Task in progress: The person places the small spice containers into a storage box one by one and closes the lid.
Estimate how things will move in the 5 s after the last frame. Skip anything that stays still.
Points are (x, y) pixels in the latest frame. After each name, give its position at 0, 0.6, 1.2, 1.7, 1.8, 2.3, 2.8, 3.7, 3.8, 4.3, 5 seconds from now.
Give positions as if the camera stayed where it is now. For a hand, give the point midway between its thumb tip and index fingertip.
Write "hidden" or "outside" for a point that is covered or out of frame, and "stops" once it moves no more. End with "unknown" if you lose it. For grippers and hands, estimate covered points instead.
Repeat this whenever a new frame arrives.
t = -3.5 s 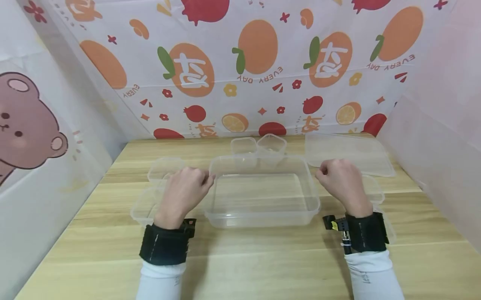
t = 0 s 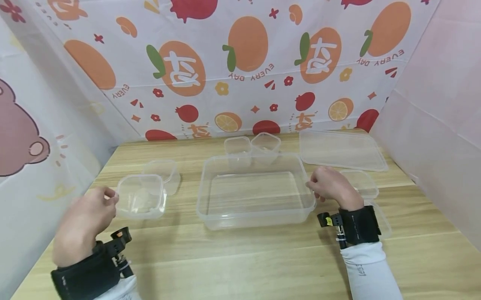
small clear square container: (141, 197) (158, 161) (200, 154) (211, 155) (212, 155) (218, 157) (219, 161) (220, 165) (220, 165) (220, 168) (220, 172)
left hand: (99, 196) (118, 167) (165, 157) (177, 157) (178, 157) (185, 157) (186, 161) (187, 167) stops

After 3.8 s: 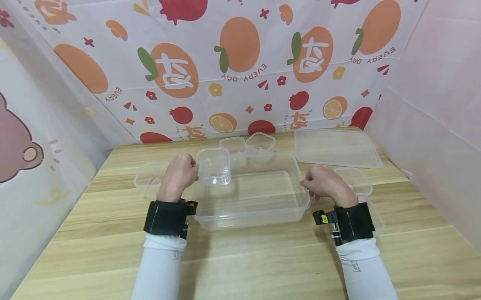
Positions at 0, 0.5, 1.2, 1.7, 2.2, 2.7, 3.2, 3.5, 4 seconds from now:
small clear square container: (214, 167) (214, 169) (215, 173) stops

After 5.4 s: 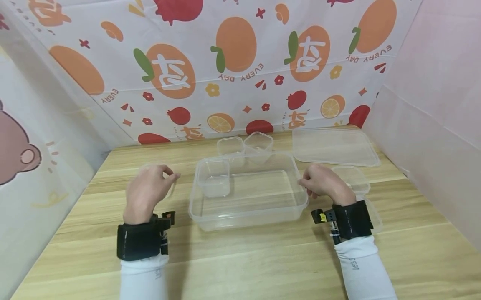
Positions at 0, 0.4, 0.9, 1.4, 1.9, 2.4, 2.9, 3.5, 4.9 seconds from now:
small clear square container: (153, 179) (153, 179) (153, 179) (153, 179) (153, 179) (153, 179) (153, 186) (153, 183) (160, 187)
left hand: (162, 177) (162, 179) (161, 181) (156, 179) (140, 181) (130, 184) (125, 185) (123, 187) (129, 195)

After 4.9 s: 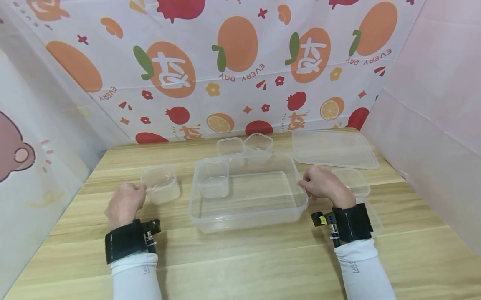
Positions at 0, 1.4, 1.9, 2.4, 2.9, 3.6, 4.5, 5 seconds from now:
small clear square container: (161, 184) (162, 184) (162, 183) (163, 184) (162, 184) (159, 177) (159, 164) (161, 160)
left hand: (126, 195) (128, 189) (128, 188) (128, 189) (128, 191) (123, 185) (124, 176) (122, 174)

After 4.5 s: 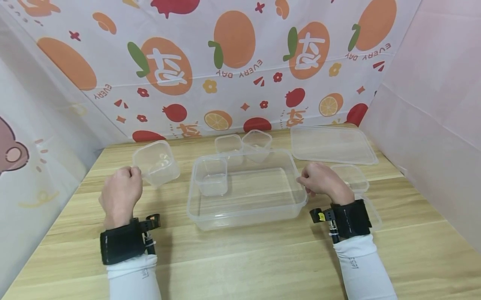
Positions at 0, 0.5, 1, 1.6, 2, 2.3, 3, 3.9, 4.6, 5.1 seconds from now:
small clear square container: (156, 163) (158, 159) (161, 157) (163, 155) (167, 154) (169, 153) (172, 153) (181, 151) (189, 151) (200, 152)
left hand: (121, 176) (119, 174) (122, 171) (123, 169) (128, 169) (129, 168) (133, 167) (142, 167) (151, 169) (164, 169)

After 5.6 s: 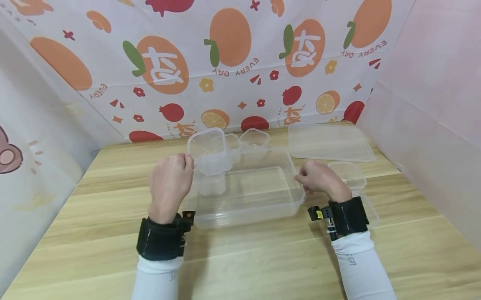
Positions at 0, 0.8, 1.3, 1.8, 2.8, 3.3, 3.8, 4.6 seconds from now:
small clear square container: (210, 152) (230, 150) (235, 151) (235, 154) (238, 155) (239, 157) (238, 159) (239, 167)
left hand: (174, 166) (194, 162) (200, 163) (200, 166) (204, 163) (206, 165) (205, 167) (208, 170)

